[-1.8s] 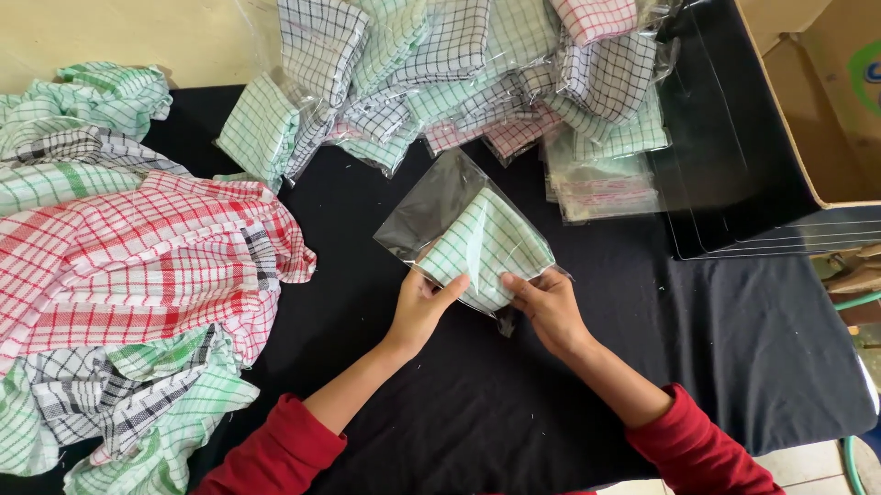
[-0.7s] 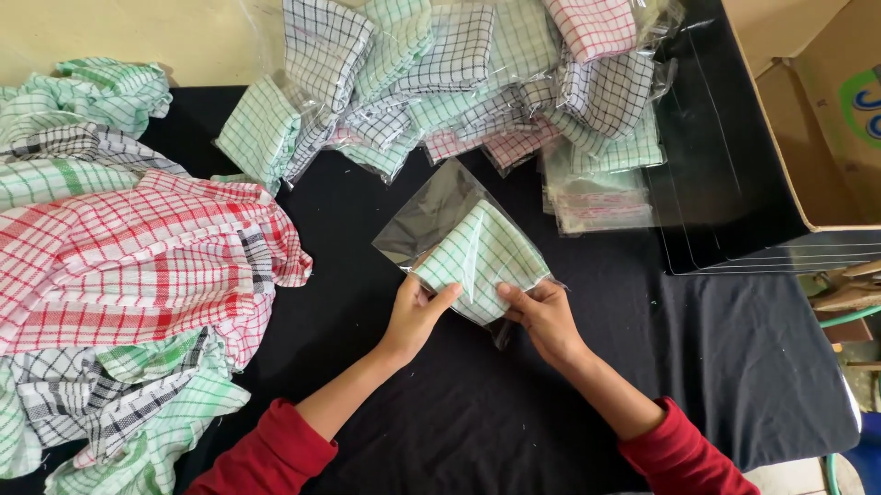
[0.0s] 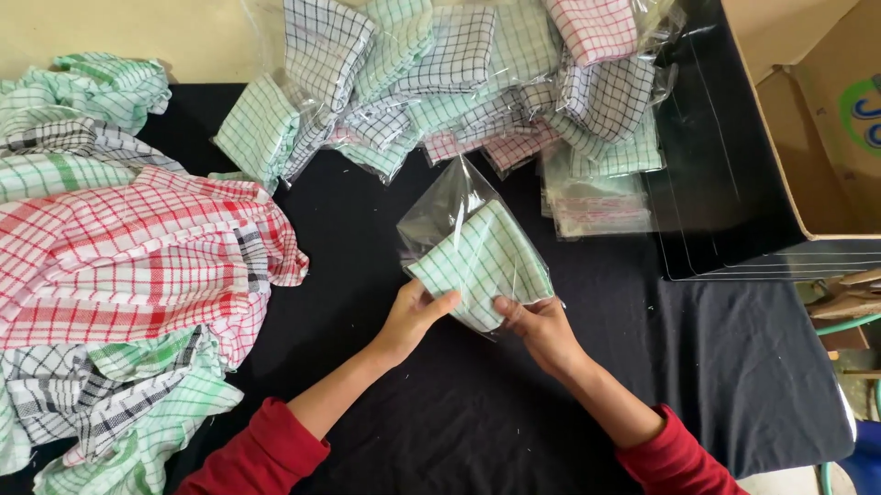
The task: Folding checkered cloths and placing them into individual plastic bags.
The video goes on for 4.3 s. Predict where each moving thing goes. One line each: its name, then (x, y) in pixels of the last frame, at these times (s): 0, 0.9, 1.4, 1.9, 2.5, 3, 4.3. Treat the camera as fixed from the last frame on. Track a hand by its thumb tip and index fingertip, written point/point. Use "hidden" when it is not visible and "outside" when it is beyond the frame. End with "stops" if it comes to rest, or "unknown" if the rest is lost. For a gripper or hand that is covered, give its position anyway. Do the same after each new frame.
green checkered cloth in clear plastic bag: (479, 261) (469, 277) (492, 264) (463, 289) (470, 287) (467, 279) (449, 227)
left hand: (461, 298)/(463, 272) (437, 311)/(445, 285) (373, 247)/(439, 225) (431, 273)/(436, 254) (452, 289)/(450, 250) (446, 283)/(440, 230) (398, 236)/(399, 210)
right hand: (493, 296)/(498, 290) (485, 312)/(482, 292) (505, 295)/(503, 276) (486, 304)/(488, 288) (499, 289)/(506, 282) (505, 299)/(511, 294) (531, 229)/(511, 198)

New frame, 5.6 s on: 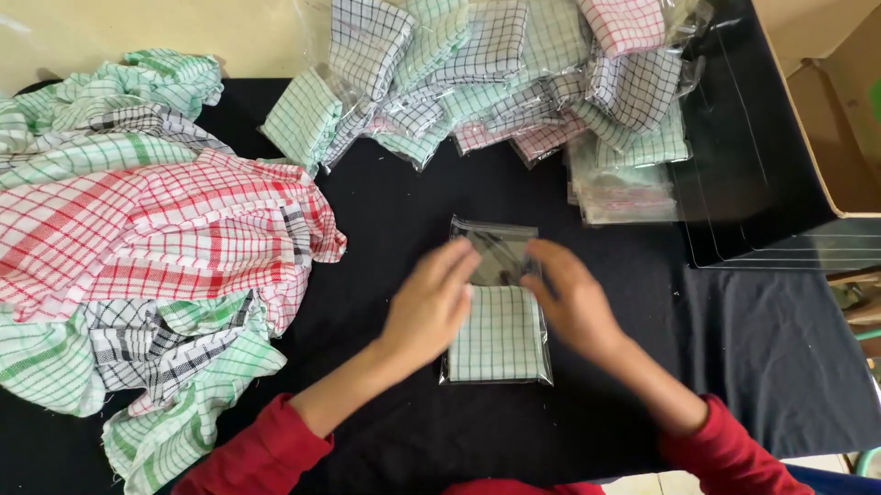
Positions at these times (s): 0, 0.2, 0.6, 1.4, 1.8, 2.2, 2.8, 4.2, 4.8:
green checkered cloth in clear plastic bag: (497, 326) (493, 324) (497, 324) (569, 182) (547, 50) stops
red and white checkered cloth: (145, 231) (145, 231) (145, 231) (145, 231) (145, 231) (145, 231) (125, 241) (411, 304) (513, 264)
left hand: (465, 289)/(477, 254) (495, 334)/(493, 283) (501, 335)/(493, 284) (498, 363)/(514, 341) (498, 360)/(514, 329) (490, 349)/(496, 336) (253, 205)/(261, 208) (419, 298)/(419, 271) (359, 232)/(364, 247)
right hand: (526, 278)/(528, 248) (490, 323)/(494, 279) (496, 323)/(498, 276) (625, 169)/(645, 166) (562, 167)/(568, 131) (512, 284)/(503, 260) (489, 311)/(482, 281) (604, 283)/(582, 282) (633, 226)/(639, 242)

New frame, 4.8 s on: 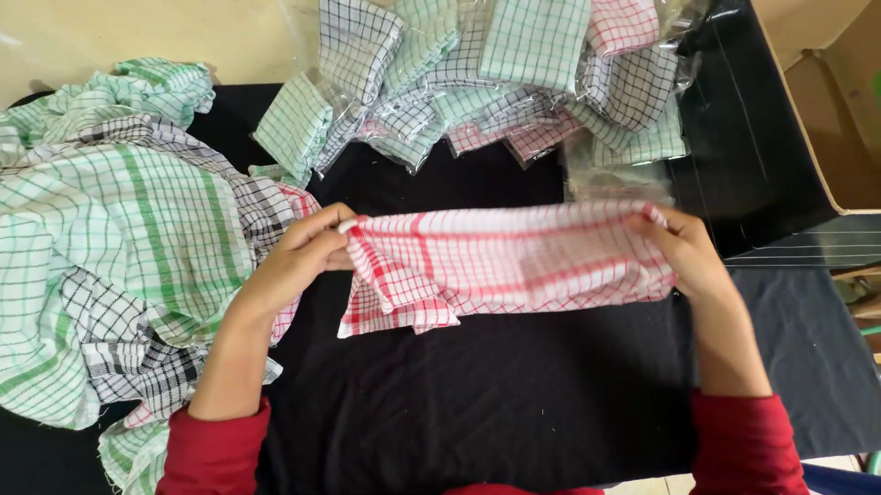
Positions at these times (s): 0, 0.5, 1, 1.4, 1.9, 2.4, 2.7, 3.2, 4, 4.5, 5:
red and white checkered cloth: (507, 261) (488, 225) (491, 245) (486, 241) (504, 264) (508, 265) (480, 264) (522, 285) (498, 311) (471, 282) (477, 284)
left hand: (352, 232)/(358, 247) (328, 170)/(323, 155) (408, 337)/(408, 307) (354, 261)/(358, 255) (366, 276)/(369, 281) (368, 329)/(371, 256) (333, 253)/(326, 293) (388, 237)/(395, 246) (369, 270)/(375, 228) (334, 214)/(318, 189) (324, 360)/(325, 352)
right hand: (629, 221)/(636, 236) (654, 194)/(650, 178) (535, 332)/(527, 323) (582, 262)/(577, 260) (645, 258)/(638, 235) (568, 188)/(585, 197) (632, 207)/(626, 214) (690, 272)/(673, 255) (627, 272)/(632, 266) (605, 197)/(621, 168) (631, 335)/(635, 332)

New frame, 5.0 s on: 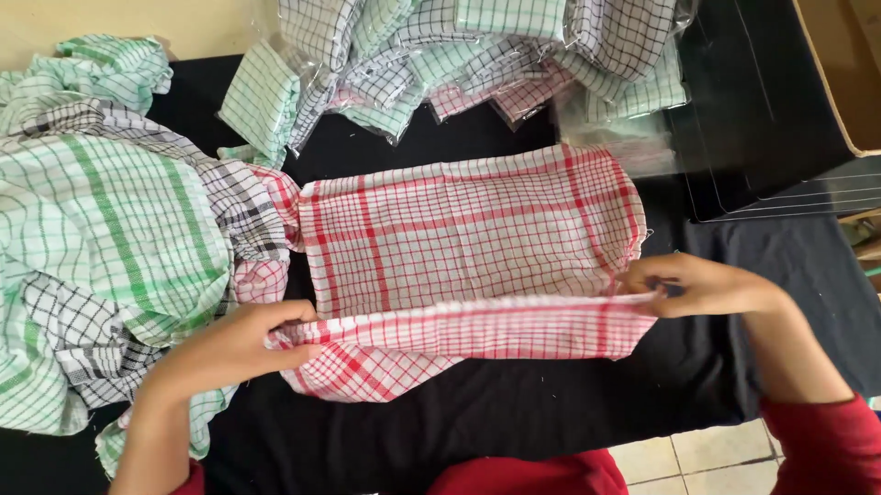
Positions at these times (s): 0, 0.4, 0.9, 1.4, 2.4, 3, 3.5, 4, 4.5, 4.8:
red and white checkered cloth: (468, 268) (475, 240) (473, 237) (476, 246) (490, 302) (488, 291) stops
left hand: (314, 358)/(316, 349) (302, 203)/(299, 202) (330, 270)/(315, 253) (314, 263)/(313, 281) (403, 259)/(391, 244) (340, 241)/(321, 235) (492, 360)/(476, 274) (450, 321)/(447, 280) (392, 281)/(370, 230) (426, 278)/(404, 226)
right hand: (634, 308)/(638, 304) (634, 164)/(638, 151) (649, 205)/(660, 185) (664, 249)/(676, 236) (587, 229)/(589, 218) (615, 208)/(617, 196) (499, 295)/(504, 244) (551, 279)/(564, 234) (575, 266)/(587, 222) (550, 261)/(565, 220)

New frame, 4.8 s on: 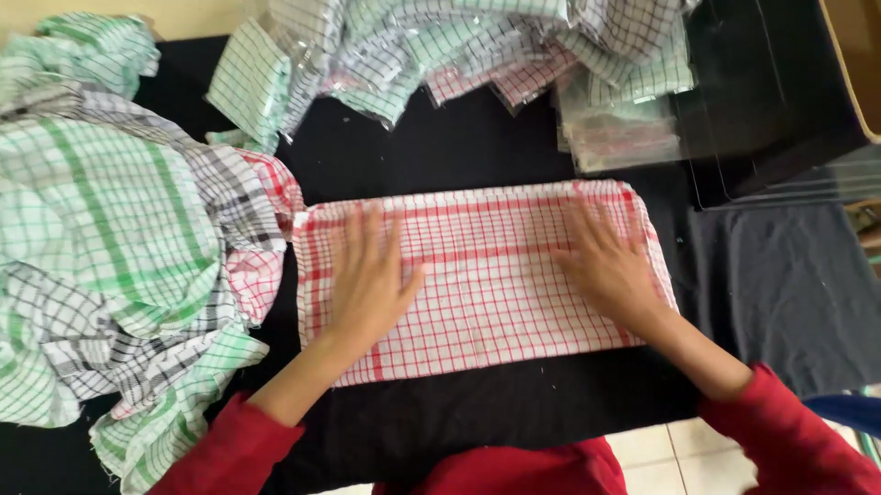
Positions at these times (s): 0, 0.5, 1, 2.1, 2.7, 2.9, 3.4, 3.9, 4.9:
red and white checkered cloth: (482, 279) (482, 279) (482, 281) (491, 279) (494, 278) (494, 278) (494, 278) (494, 278) (505, 282)
left hand: (423, 267)/(400, 213) (413, 244)/(408, 193) (354, 228)/(337, 213) (318, 311)/(364, 301) (443, 287)/(465, 263) (488, 297)/(484, 252) (389, 287)/(350, 245) (336, 292)/(326, 298) (483, 233)/(487, 223)
right hand: (549, 250)/(565, 207) (577, 220)/(575, 188) (586, 202)/(573, 178) (682, 269)/(672, 277) (559, 259)/(555, 235) (487, 291)/(487, 242) (618, 263)/(636, 221) (625, 264)/(659, 217) (537, 242)/(525, 231)

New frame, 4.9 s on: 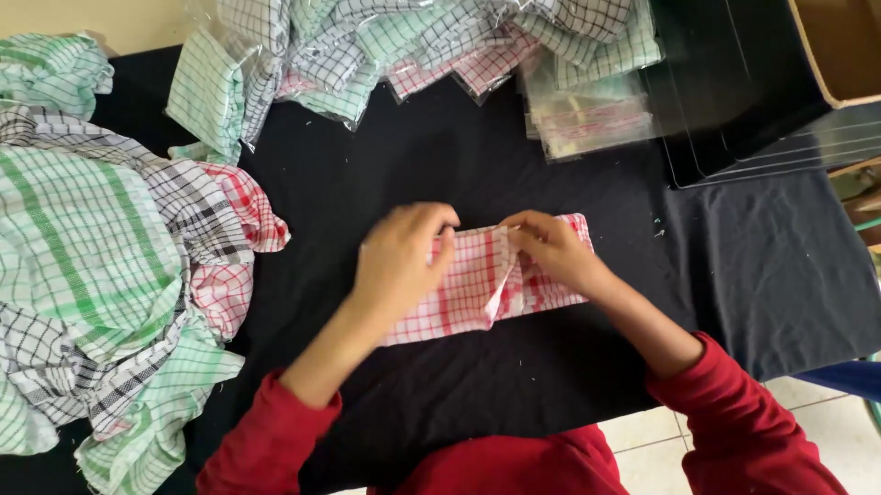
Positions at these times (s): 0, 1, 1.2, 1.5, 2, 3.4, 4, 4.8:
red and white checkered cloth: (482, 279) (496, 276) (490, 278) (492, 280) (539, 264) (558, 263) (554, 269) (442, 266)
left hand: (451, 233)/(454, 222) (481, 300)/(471, 244) (439, 284)/(413, 230) (431, 299)/(393, 291) (557, 261)/(525, 231) (584, 292)/(580, 231) (543, 252)/(529, 238) (456, 293)/(466, 245)
right hand: (512, 235)/(501, 225) (481, 275)/(479, 233) (497, 298)/(514, 230) (506, 297)/(521, 231) (579, 221)/(548, 231) (583, 269)/(608, 287) (583, 269)/(588, 278) (561, 182)/(584, 133)

